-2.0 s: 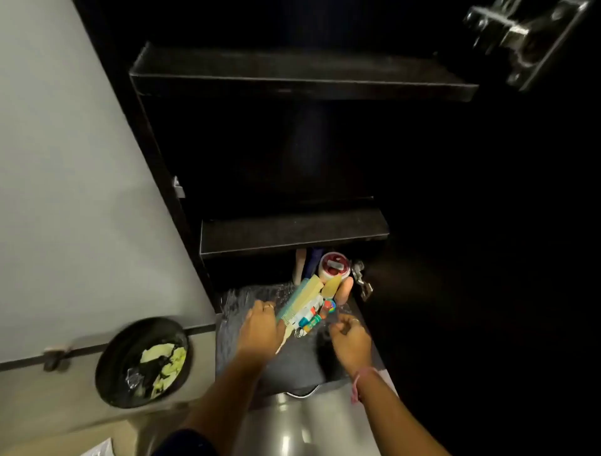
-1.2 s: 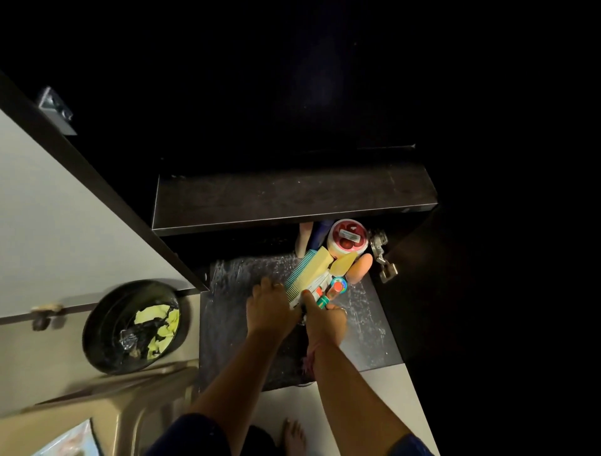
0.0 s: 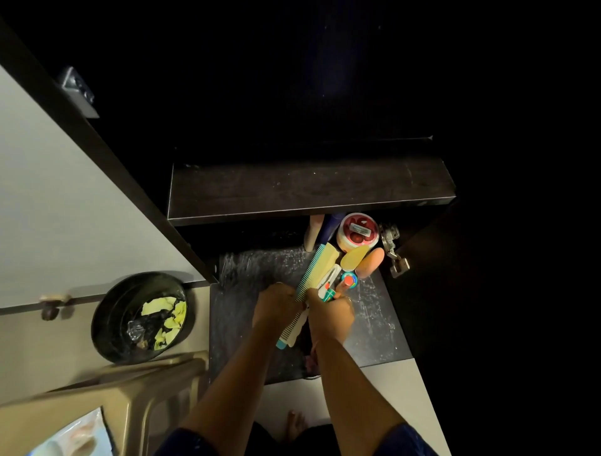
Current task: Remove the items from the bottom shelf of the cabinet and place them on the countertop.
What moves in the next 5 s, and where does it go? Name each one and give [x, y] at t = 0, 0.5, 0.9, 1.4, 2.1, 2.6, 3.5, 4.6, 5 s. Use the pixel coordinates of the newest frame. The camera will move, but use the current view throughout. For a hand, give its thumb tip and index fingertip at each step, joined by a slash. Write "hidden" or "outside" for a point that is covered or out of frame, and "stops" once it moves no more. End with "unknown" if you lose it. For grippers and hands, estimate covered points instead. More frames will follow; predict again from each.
yellow and teal combs: [306, 291] [308, 308] [293, 323] [238, 348] [224, 344] [224, 345] [224, 337] [230, 348] [230, 348]
small white ointment tubes: [328, 282] [326, 293] [301, 303] [231, 337] [205, 341] [202, 332] [237, 334] [253, 352] [253, 352]
green tube keychain: [329, 295] hidden hidden hidden [245, 334] [248, 333] [263, 338] stops
small orange-capped bottle: [346, 283] [346, 283] [346, 283] [346, 283] [346, 283] [346, 283] [346, 283] [342, 287] [273, 293]
left hand: [305, 297]/[298, 304] [304, 318]/[303, 318] [287, 327]/[289, 335] [240, 359]/[237, 363] [235, 352]/[223, 344] [222, 321]/[225, 335] [257, 337]/[248, 348] [346, 290]/[344, 279] [280, 302]/[278, 286]
right hand: [314, 289]/[327, 295] [318, 302]/[329, 297] [302, 317]/[313, 299] [239, 348]/[251, 327] [241, 346]/[246, 325] [250, 341]/[250, 317] [279, 339]/[285, 323] [357, 290]/[354, 285] [355, 301]/[355, 296]

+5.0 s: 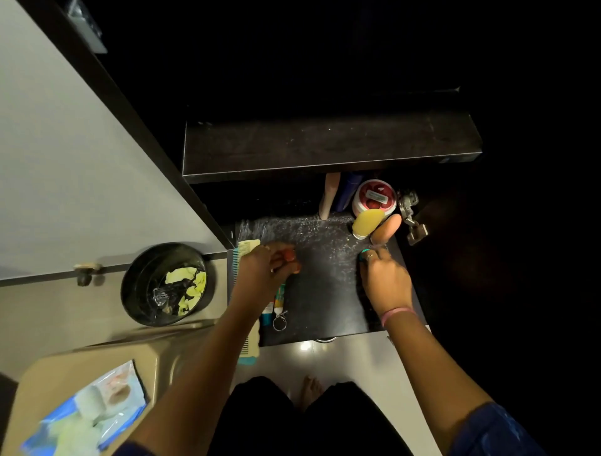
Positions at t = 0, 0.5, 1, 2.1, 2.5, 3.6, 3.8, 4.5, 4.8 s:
small orange-capped bottle: [287, 256] [275, 263] [278, 267] stops
small round blue tin: [364, 255] [297, 308] stops
yellow tube: [367, 223] [367, 223] [367, 223] [358, 229] [300, 249] [291, 256] stops
peach tube: [386, 229] [386, 229] [386, 229] [374, 237] [314, 272] [292, 282] stops
tall pale pink bottle: [329, 195] [329, 195] [329, 195] [329, 195] [329, 195] [329, 195] [330, 193] [298, 203] [274, 214]
dark blue bottle: [347, 192] [347, 192] [347, 192] [347, 192] [347, 192] [347, 192] [348, 194] [318, 210] [292, 223]
left hand: [294, 265]/[292, 250] [280, 269]/[279, 256] [284, 274]/[279, 257] [366, 224]/[361, 221] [305, 244]/[305, 235] [314, 200]/[295, 210] [334, 193]/[319, 206] [307, 196]/[293, 203] [282, 211]/[277, 210]
right hand: [370, 268]/[369, 262] [293, 314]/[294, 293] [339, 292]/[344, 270] [370, 245]/[381, 229] [315, 276]/[312, 261] [361, 232]/[360, 208] [361, 199]/[361, 192] [315, 202]/[329, 207] [287, 229]/[295, 204]

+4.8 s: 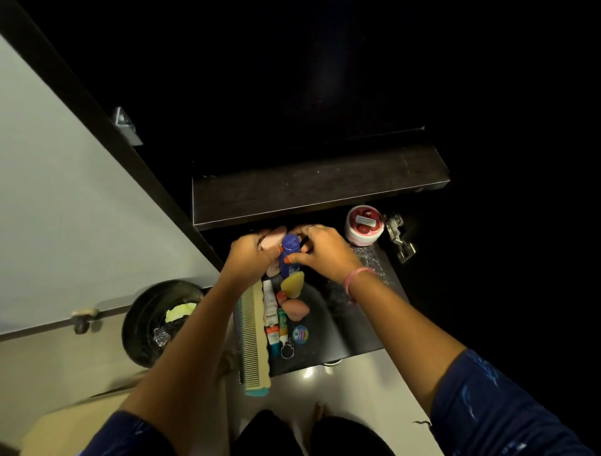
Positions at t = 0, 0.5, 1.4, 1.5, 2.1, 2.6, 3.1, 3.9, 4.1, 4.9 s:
tall pale pink bottle: [272, 246] [272, 250] [273, 253] [273, 252] [272, 250] [262, 251] [244, 256] [260, 258] [262, 258] [266, 253]
white jar with red lid: [364, 225] [364, 225] [350, 227] [339, 229] [317, 234] [307, 235] [289, 237] [262, 242] [258, 242] [251, 248]
left hand: [280, 244]/[276, 243] [278, 257]/[270, 244] [268, 275]/[263, 254] [272, 271]/[260, 247] [274, 258]/[267, 242] [266, 261]/[256, 248] [249, 265]/[241, 256] [258, 268]/[254, 260] [260, 269]/[254, 256] [263, 261]/[256, 246]
right hand: [286, 260]/[292, 236] [289, 264]/[290, 234] [339, 241]/[357, 228] [331, 244]/[347, 228] [326, 250]/[328, 236] [319, 246]/[319, 231] [310, 241]/[304, 235] [282, 245]/[288, 246] [280, 246]/[282, 246] [307, 245]/[297, 243]

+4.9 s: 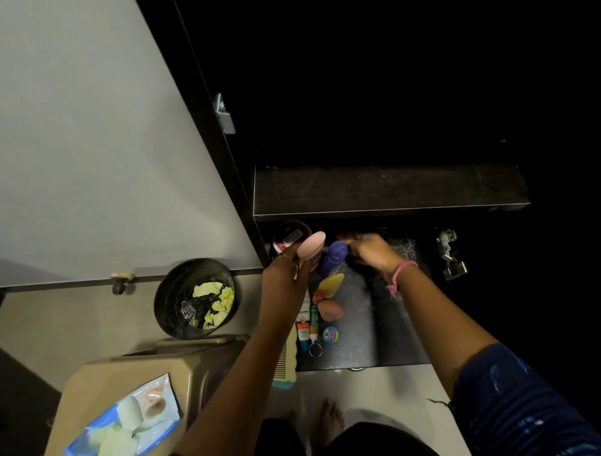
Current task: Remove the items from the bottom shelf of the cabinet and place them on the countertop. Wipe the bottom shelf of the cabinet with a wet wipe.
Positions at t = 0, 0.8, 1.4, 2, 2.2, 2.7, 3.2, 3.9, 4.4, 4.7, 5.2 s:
white wet wipe: [116, 442] [116, 442] [116, 442] [116, 442] [116, 442] [116, 442] [116, 442] [125, 445] [126, 455] [136, 452] outside
left hand: [308, 258]/[302, 242] [309, 252]/[312, 241] [298, 256]/[305, 245] [275, 304]/[277, 296] [275, 328]/[277, 322] [267, 369]/[267, 360] outside/[161, 451] outside outside outside outside
right hand: [349, 247]/[338, 243] [338, 278]/[331, 269] [350, 270]/[339, 261] [367, 270]/[360, 261] [376, 292]/[369, 281] [364, 337]/[356, 326] [212, 443]/[194, 449] outside outside outside outside

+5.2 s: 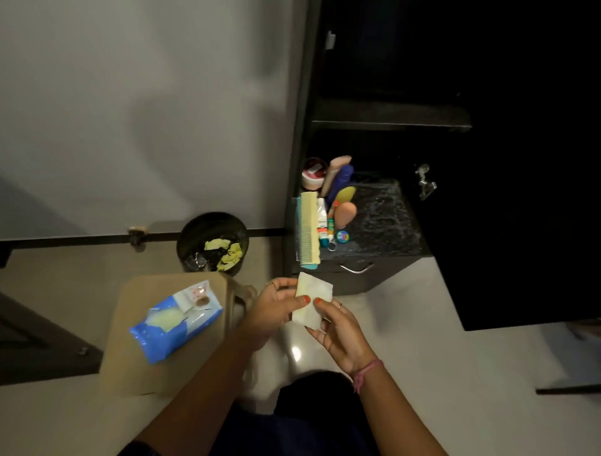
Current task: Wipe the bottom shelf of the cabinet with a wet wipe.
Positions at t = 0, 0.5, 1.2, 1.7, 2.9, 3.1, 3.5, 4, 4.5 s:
white wet wipe: [312, 300] [413, 289] [387, 248] [394, 164] [428, 260] [418, 211] [414, 223] [410, 236] [414, 220]
left hand: [308, 298]/[300, 284] [414, 287]/[409, 279] [380, 239]/[384, 240] [375, 263]/[380, 262] [339, 259]/[344, 262] [339, 259]/[342, 262] [340, 267]/[341, 272] [338, 262]/[344, 264] [338, 260]/[343, 262]
right hand: [315, 302]/[308, 295] [423, 290]/[411, 285] [393, 245]/[385, 240] [408, 165]/[401, 167] [437, 258]/[432, 260] [425, 204]/[422, 206] [399, 178]/[396, 180] [411, 241]/[402, 233] [426, 210]/[419, 208]

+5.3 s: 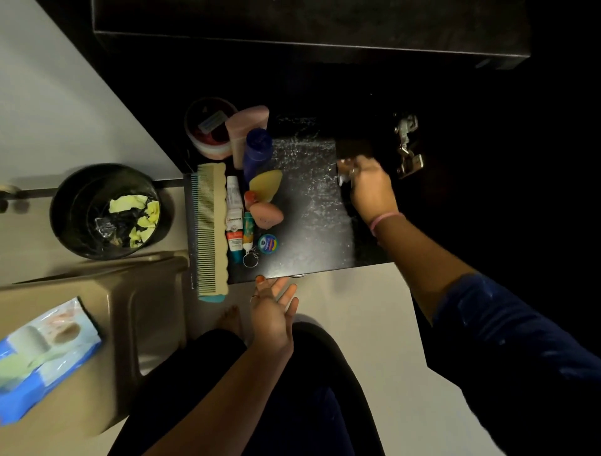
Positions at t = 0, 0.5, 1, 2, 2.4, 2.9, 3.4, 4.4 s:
white wet wipe: [346, 172] [376, 261] [338, 127] [364, 149] [319, 134] [347, 282] [334, 130] [331, 256]
right hand: [363, 175]/[353, 165] [394, 267]/[377, 254] [357, 119]/[355, 114] [374, 150]/[364, 145] [329, 135]/[323, 132] [359, 297]/[342, 286] [342, 135]/[342, 133] [350, 254]/[328, 249]

